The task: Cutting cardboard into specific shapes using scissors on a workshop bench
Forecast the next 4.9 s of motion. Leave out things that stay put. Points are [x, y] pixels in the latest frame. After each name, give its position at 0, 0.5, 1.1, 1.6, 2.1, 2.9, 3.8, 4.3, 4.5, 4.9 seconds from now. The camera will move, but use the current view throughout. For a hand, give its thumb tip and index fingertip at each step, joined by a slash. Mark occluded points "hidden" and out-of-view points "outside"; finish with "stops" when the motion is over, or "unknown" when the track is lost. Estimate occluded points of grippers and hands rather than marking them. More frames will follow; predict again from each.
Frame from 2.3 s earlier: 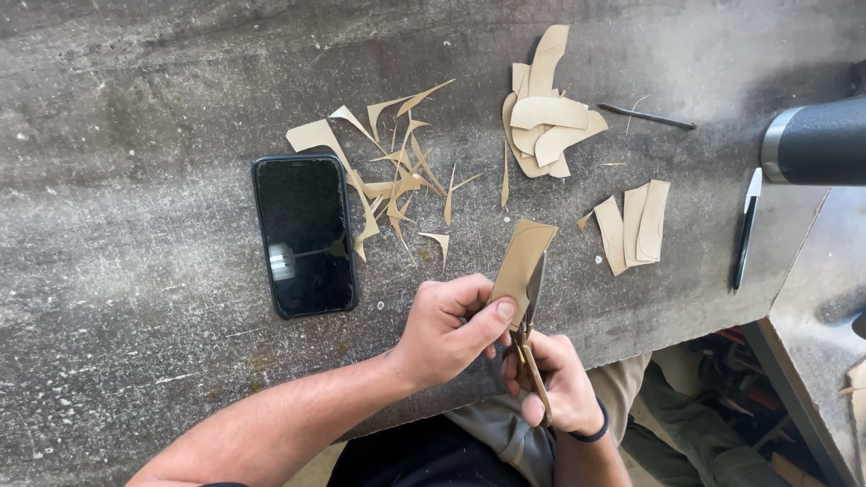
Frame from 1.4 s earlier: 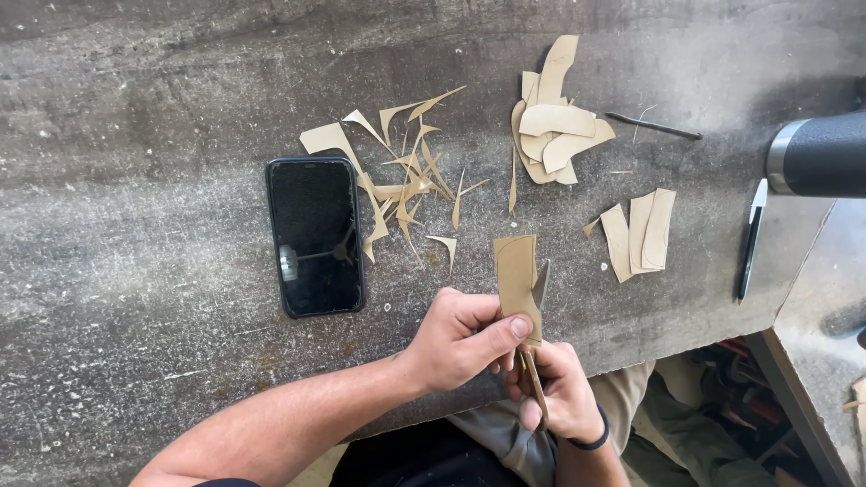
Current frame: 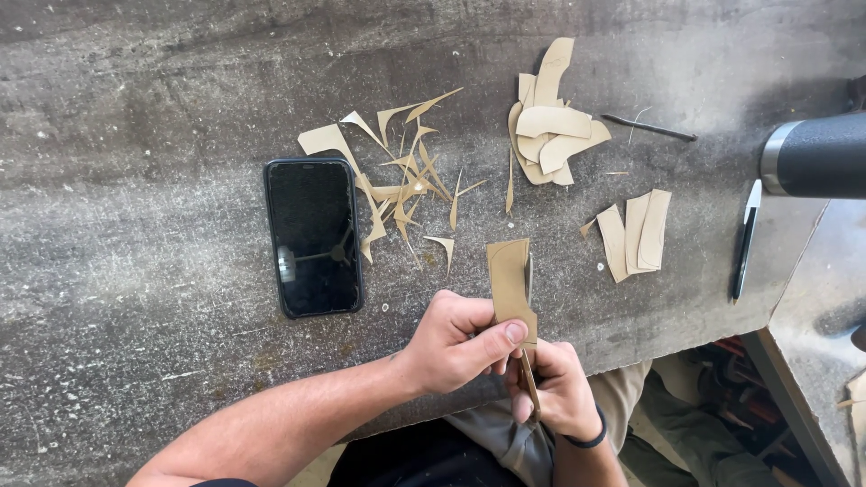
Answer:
brass-handled scissors: [526, 354] [527, 360] [531, 361] [668, 321] [607, 317] [527, 341] [520, 345] stops
tan cardboard piece: [510, 289] [515, 296] [522, 303] [538, 367] [500, 331] [466, 305] [469, 310] stops
left hand: [521, 329]/[501, 361] [528, 336]/[515, 362] [533, 345]/[514, 372] [512, 386]/[487, 382] [528, 357]/[515, 341] [501, 296]/[503, 306] [503, 302]/[503, 313] [505, 304]/[510, 315] [505, 304]/[510, 311] [507, 309]/[513, 319]
right hand: [523, 414]/[510, 380] [492, 388]/[512, 385] [501, 377]/[516, 384] [574, 342]/[593, 334] [543, 325]/[558, 331] [531, 418]/[517, 385] [526, 429]/[488, 347] [528, 428]/[492, 328] [528, 428]/[490, 337] [530, 434]/[496, 370]

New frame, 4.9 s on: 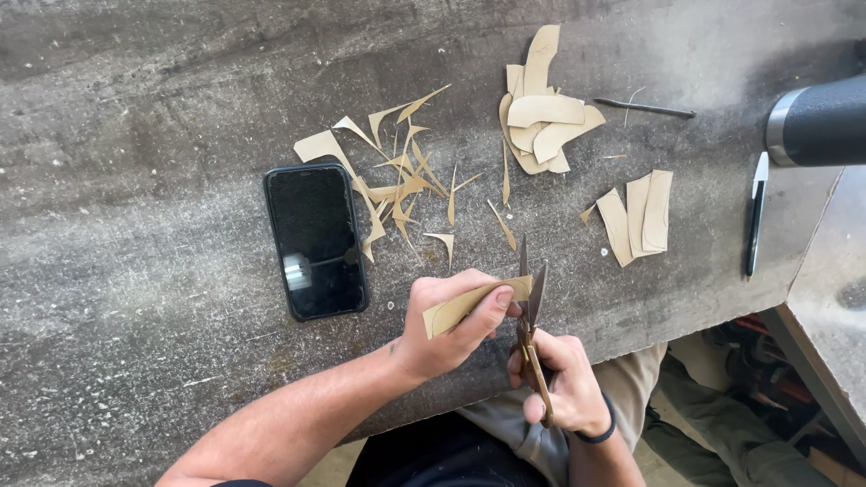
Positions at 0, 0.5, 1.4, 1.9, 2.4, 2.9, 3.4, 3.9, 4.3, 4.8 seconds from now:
brass-handled scissors: [526, 333] [527, 337] [525, 339] [537, 354] [540, 367] [545, 378] [547, 383] [545, 381] [614, 327] [588, 311]
tan cardboard piece: [474, 303] [469, 296] [462, 301] [476, 303] [481, 312] [486, 316] [488, 317] [486, 317] [496, 341] [508, 357]
left hand: [505, 295]/[513, 304] [504, 289]/[507, 296] [500, 296]/[493, 307] [510, 314]/[495, 327] [508, 333]/[485, 344] [508, 344]/[496, 353] [505, 347]/[493, 357] [504, 347]/[491, 357] [502, 374]/[484, 381] [511, 394]/[465, 374]
right hand: [536, 415]/[503, 357] [539, 415]/[525, 383] [544, 422]/[534, 395] [561, 434]/[556, 408] [566, 449]/[560, 423] [569, 456]/[574, 427] [567, 458]/[573, 429] [561, 458]/[568, 428] [567, 396]/[572, 349] [518, 350]/[540, 346]

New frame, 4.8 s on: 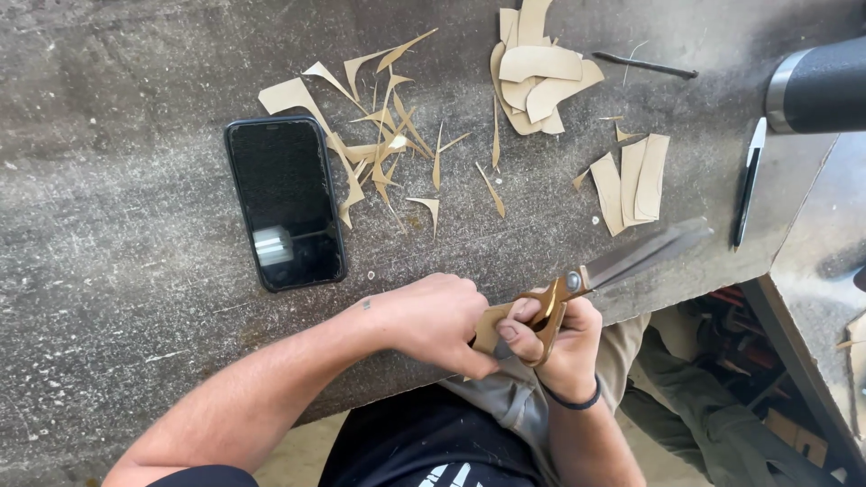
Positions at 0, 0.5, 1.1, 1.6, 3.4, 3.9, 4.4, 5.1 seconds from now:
brass-handled scissors: [574, 281] [600, 265] [506, 329] [505, 327] hidden [502, 310] [507, 313] [504, 319]
tan cardboard piece: [491, 329] [494, 337] [487, 293] [489, 296] hidden [478, 296] [480, 303] [473, 307]
left hand: [493, 366]/[446, 347] [517, 359]/[470, 350] [493, 276]/[469, 293] [493, 281]/[476, 295] unknown
right hand: [501, 322]/[524, 317] [517, 305]/[538, 299] [507, 399]/[491, 359] [511, 402]/[495, 362] [481, 330]/[486, 330] [507, 398]/[512, 368] [521, 403]/[508, 369] [515, 401]/[510, 370]

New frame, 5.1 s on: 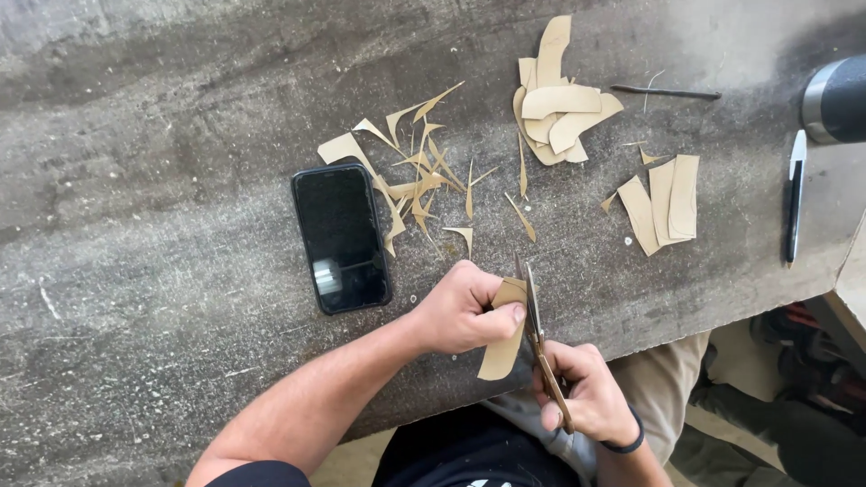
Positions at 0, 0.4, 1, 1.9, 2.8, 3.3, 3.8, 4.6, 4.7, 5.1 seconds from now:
brass-handled scissors: [537, 342] [535, 345] [533, 343] [531, 344] [534, 350] [537, 367] [539, 369] [566, 307] [568, 302] [582, 269]
tan cardboard piece: [505, 330] [502, 334] [502, 337] [502, 342] [493, 351] [486, 365] [483, 369] hidden hidden hidden
left hand: [520, 311]/[481, 321] [514, 314]/[475, 317] [512, 316]/[474, 317] [514, 316]/[477, 316] [506, 333]/[472, 323] [499, 351]/[467, 349] [497, 356]/[467, 353] unknown
right hand: [549, 421]/[546, 394] [542, 422]/[540, 396] [538, 420]/[534, 390] [532, 420]/[526, 383] [544, 427]/[544, 398] [556, 445]/[557, 418] [558, 449]/[559, 422] [564, 354]/[567, 349] [566, 341]/[573, 341] [573, 326]/[582, 333]

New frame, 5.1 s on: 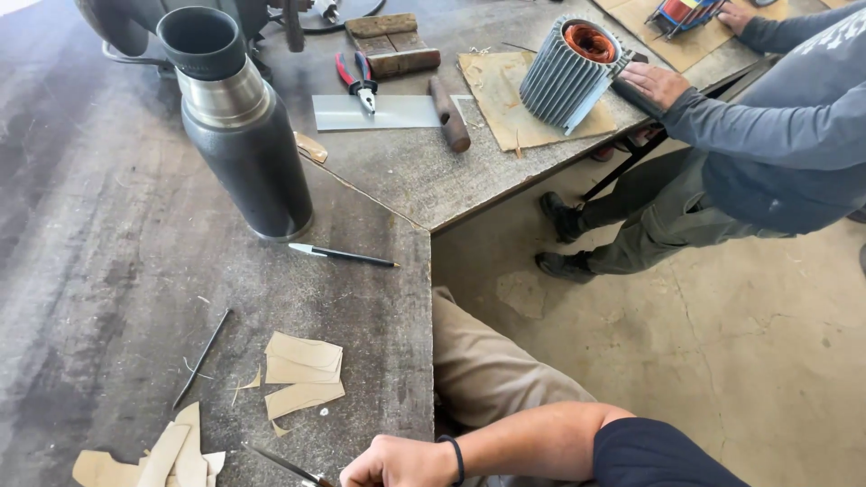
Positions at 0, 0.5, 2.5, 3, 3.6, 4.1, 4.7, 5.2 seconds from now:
brass-handled scissors: [317, 479] [355, 475] hidden hidden outside outside outside outside
tan cardboard piece: hidden outside [243, 439] stops
tan cardboard piece: [304, 352] [304, 352] hidden hidden outside outside outside outside
right hand: outside outside outside/[318, 480] unknown

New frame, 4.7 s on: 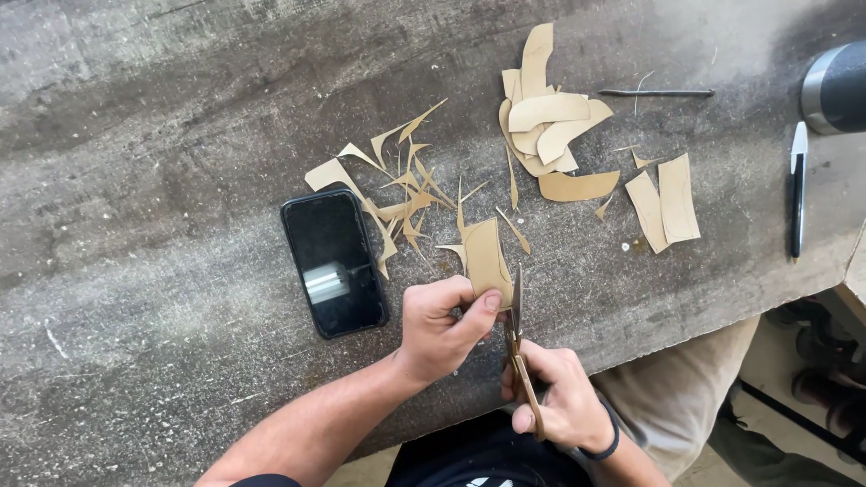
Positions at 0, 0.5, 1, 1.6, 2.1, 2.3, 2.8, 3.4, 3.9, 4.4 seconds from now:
brass-handled scissors: [514, 344] [516, 344] [531, 339] [532, 356] stops
tan cardboard piece: [489, 262] [487, 268] [491, 259] [529, 291] [530, 289] [530, 288] [530, 281] [522, 283] [518, 287] [514, 294]
left hand: [496, 295]/[481, 323] [496, 299]/[481, 326] [485, 294]/[482, 307] [510, 313]/[489, 329] [511, 311]/[496, 325] [511, 311]/[495, 326] [509, 307]/[492, 331] [509, 309]/[490, 334] [510, 312]/[486, 340] [516, 322]/[511, 350]
right hand: [522, 425]/[509, 388] [514, 425]/[513, 396] [532, 421]/[527, 396] [554, 437]/[542, 406] [548, 434]/[539, 405] [549, 436]/[539, 405] [546, 436]/[530, 407] [543, 434]/[526, 407] [539, 431]/[526, 404] [534, 433]/[526, 399]

